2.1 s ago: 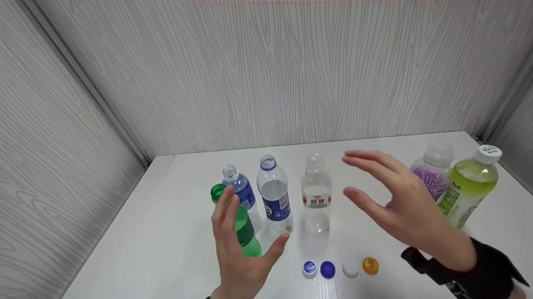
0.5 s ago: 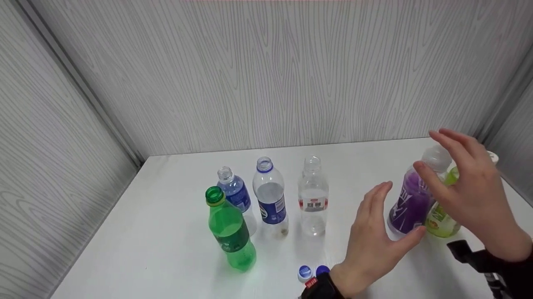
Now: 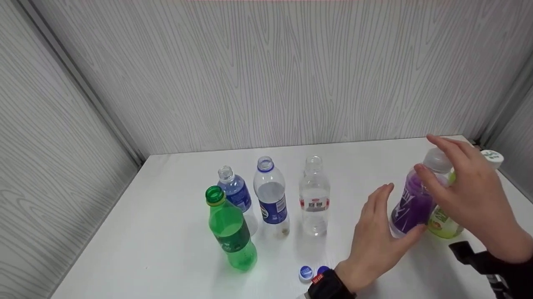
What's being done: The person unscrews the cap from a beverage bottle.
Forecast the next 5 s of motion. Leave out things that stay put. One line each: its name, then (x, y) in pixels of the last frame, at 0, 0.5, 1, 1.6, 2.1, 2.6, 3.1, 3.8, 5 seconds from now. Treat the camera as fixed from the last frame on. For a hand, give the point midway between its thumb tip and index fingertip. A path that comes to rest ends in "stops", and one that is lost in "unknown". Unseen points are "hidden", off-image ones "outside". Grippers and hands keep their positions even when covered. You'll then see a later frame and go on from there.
purple-labeled plastic bottle: (416, 199) (416, 201) (407, 205) (396, 219) (365, 236) (346, 243) (346, 250) (347, 256) (348, 261)
wide translucent bottle cap: (438, 159) (434, 163) (428, 170) (432, 186) (418, 208) (403, 219) (402, 225) (403, 233) (405, 243)
left hand: (403, 198) (401, 196) (396, 195) (399, 210) (372, 228) (352, 236) (355, 242) (356, 249) (356, 257)
right hand: (418, 150) (418, 154) (410, 162) (411, 175) (391, 194) (383, 208) (385, 217) (383, 225) (385, 232)

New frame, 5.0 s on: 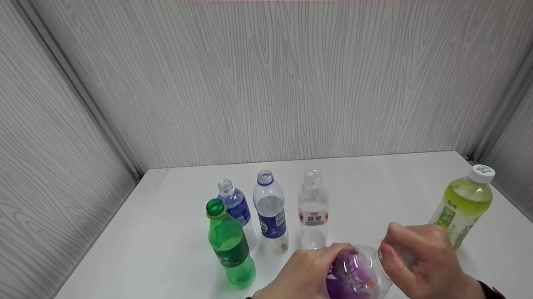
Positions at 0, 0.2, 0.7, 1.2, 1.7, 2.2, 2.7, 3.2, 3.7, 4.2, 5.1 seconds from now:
purple-labeled plastic bottle: (348, 277) (348, 278) (349, 287) (346, 267) (345, 268) (344, 269) (342, 264) (342, 272) (341, 265) (341, 269) (340, 262)
wide translucent bottle cap: (404, 257) (405, 260) (406, 272) (396, 242) (392, 240) (393, 249) (389, 243) (390, 254) (392, 251) (391, 251) (389, 241)
left hand: (356, 272) (356, 272) (363, 290) (355, 260) (353, 261) (357, 264) (349, 256) (357, 267) (349, 259) (354, 263) (348, 253)
right hand: (384, 245) (385, 247) (387, 259) (370, 220) (372, 233) (365, 238) (367, 234) (370, 246) (362, 240) (368, 242) (367, 233)

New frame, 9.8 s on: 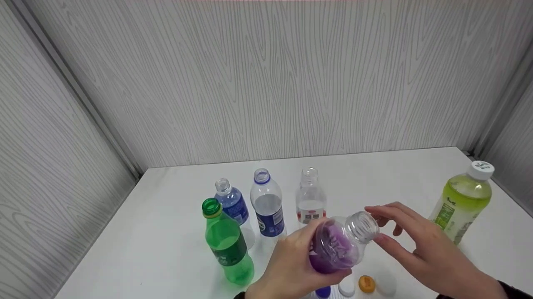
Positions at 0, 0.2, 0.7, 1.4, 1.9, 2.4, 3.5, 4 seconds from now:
purple-labeled plastic bottle: (330, 248) (332, 250) (339, 255) (347, 240) (361, 219) (364, 213) (361, 209) (361, 209)
left hand: (339, 241) (341, 241) (347, 248) (353, 228) (363, 205) (363, 199) (356, 198) (357, 195)
right hand: (365, 221) (367, 222) (359, 232) (355, 211) (363, 187) (366, 179) (363, 179) (366, 176)

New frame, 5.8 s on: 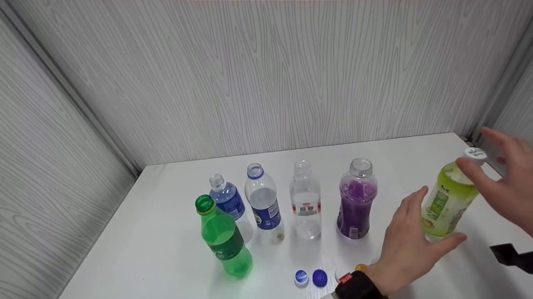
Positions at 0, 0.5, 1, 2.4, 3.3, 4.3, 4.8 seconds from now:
yellow-green tea bottle: (449, 199) (450, 197) (443, 201) (358, 234) (325, 252) (325, 272) (325, 252)
white cap with green print: (475, 155) (472, 157) (465, 163) (406, 202) (382, 226) (387, 261) (383, 241)
left hand: (440, 203) (442, 196) (439, 196) (361, 224) (330, 244) (340, 268) (334, 246)
right hand: (469, 139) (456, 154) (449, 160) (388, 199) (365, 214) (374, 245) (362, 214)

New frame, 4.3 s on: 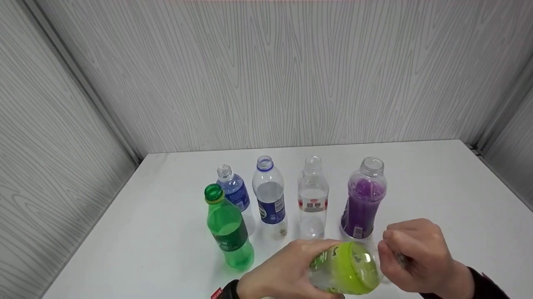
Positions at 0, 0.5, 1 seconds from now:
yellow-green tea bottle: (331, 269) (330, 249) (330, 250)
white cap with green print: (401, 259) (395, 240) (390, 226)
left hand: (347, 266) (340, 244) (340, 244)
right hand: (387, 244) (371, 213) (377, 218)

